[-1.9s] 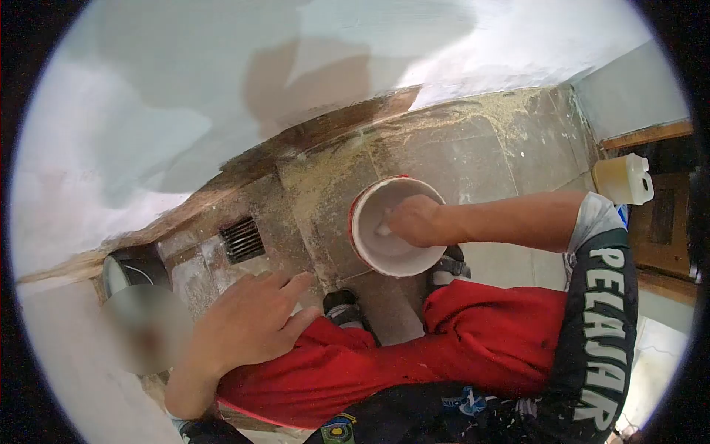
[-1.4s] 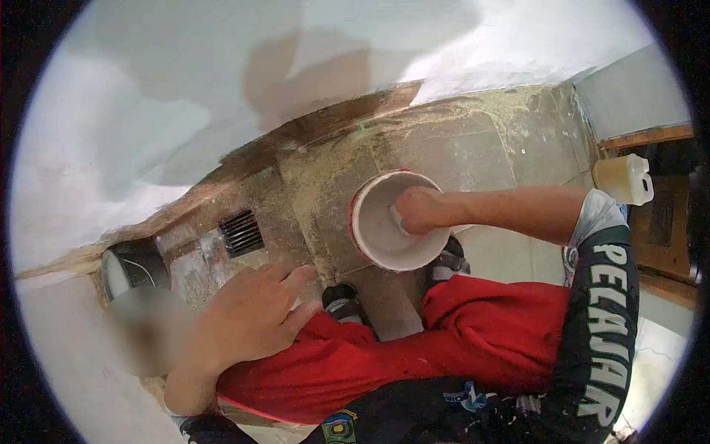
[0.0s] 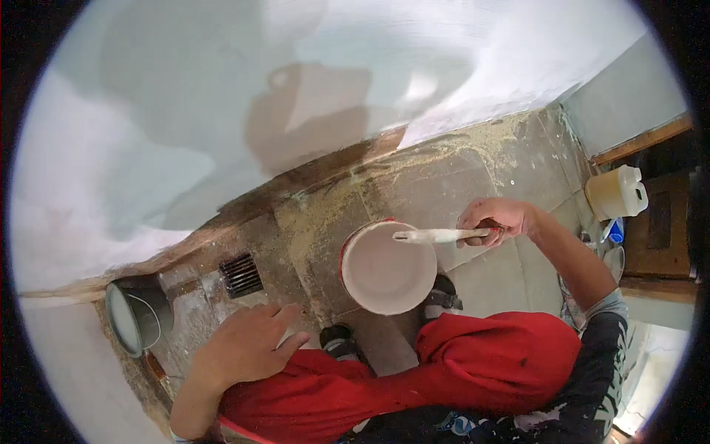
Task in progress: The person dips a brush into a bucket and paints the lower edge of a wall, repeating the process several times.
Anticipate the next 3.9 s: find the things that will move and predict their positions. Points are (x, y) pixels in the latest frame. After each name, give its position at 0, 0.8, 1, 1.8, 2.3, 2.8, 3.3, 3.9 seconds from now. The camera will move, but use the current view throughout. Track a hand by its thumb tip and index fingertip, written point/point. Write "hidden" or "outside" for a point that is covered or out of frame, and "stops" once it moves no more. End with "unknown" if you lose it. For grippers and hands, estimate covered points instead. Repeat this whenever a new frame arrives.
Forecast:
white wide paintbrush: (444, 235) (421, 177) (409, 178) (400, 168) (400, 172) (404, 166) stops
left hand: (303, 337)/(293, 308) (297, 303)/(288, 281) (296, 300)/(285, 281) (292, 297)/(281, 281) stops
right hand: (465, 225)/(465, 243) (429, 190)/(429, 198) (414, 189)/(414, 194) (402, 180)/(403, 184) (405, 184)/(407, 190) (410, 178)/(409, 186) stops

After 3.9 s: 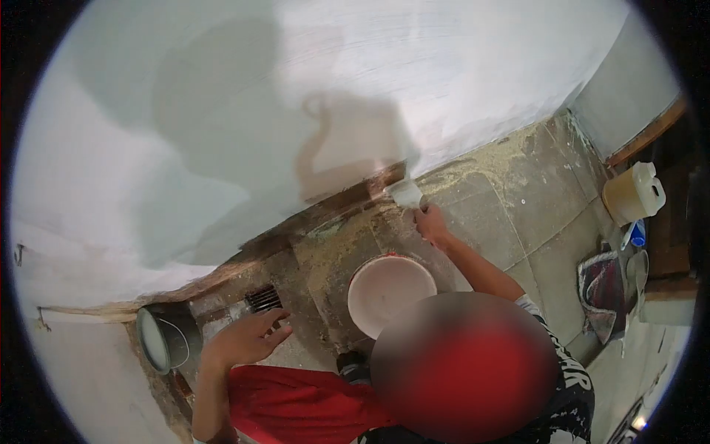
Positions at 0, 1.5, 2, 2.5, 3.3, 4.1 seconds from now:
white wide paintbrush: (409, 196) (414, 168) (416, 186) (423, 164) (417, 169) (408, 178)
right hand: (413, 206)/(416, 213) (421, 184)/(425, 192) (421, 197)/(424, 203) (429, 186)/(429, 193) (425, 188)/(427, 195) (413, 193)/(416, 199)

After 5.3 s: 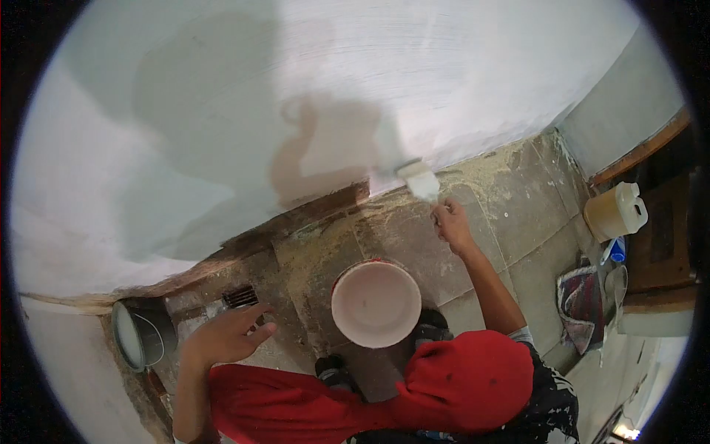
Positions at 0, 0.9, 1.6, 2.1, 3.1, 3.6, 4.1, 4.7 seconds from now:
white wide paintbrush: (425, 186) (394, 201) (393, 207) (424, 175) (439, 159) (438, 181) (481, 149) (373, 301)
left hand: (275, 325)/(267, 309) (270, 325)/(265, 307) (269, 321)/(265, 306) (269, 325)/(264, 309) (262, 322)/(253, 316) (264, 319)/(255, 315) (300, 352)/(292, 339) (336, 416)/(326, 392)
right hand: (434, 202)/(435, 208) (398, 211)/(400, 216) (397, 217)/(400, 222) (438, 198)/(438, 200) (452, 180)/(448, 184) (445, 192)/(446, 200) (500, 169)/(499, 171) (394, 304)/(386, 286)

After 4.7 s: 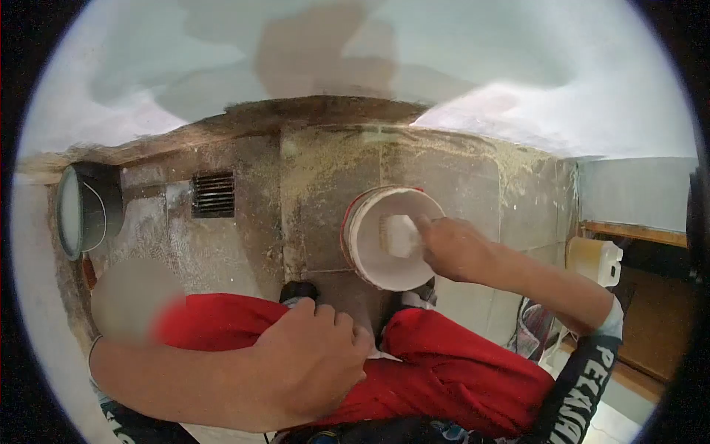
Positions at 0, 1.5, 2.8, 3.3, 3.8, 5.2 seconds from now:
white wide paintbrush: (405, 235) (394, 230) (432, 232) (391, 232) (425, 158) (404, 145)
white and red paint bucket: (395, 239) (395, 239) (400, 237) (371, 249) (364, 253) (364, 253)
left hand: (362, 376)/(349, 340) (329, 370)/(317, 334) (326, 356)/(316, 318) (331, 357)/(326, 311) (340, 355)/(335, 316) (342, 366)/(344, 316)
right hand: (430, 247)/(426, 224) (406, 241)/(405, 239) (457, 247)/(448, 222) (426, 246)/(412, 226) (427, 184)/(428, 177) (408, 157)/(403, 168)

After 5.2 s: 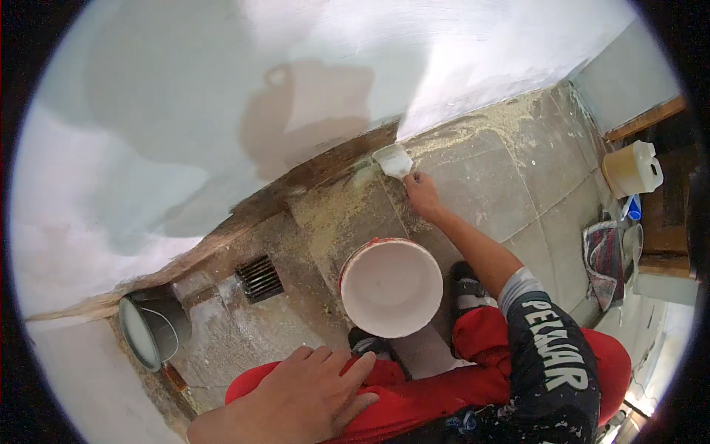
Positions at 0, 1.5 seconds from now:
right hand: (406, 173)/(408, 185) (409, 187)/(416, 182)

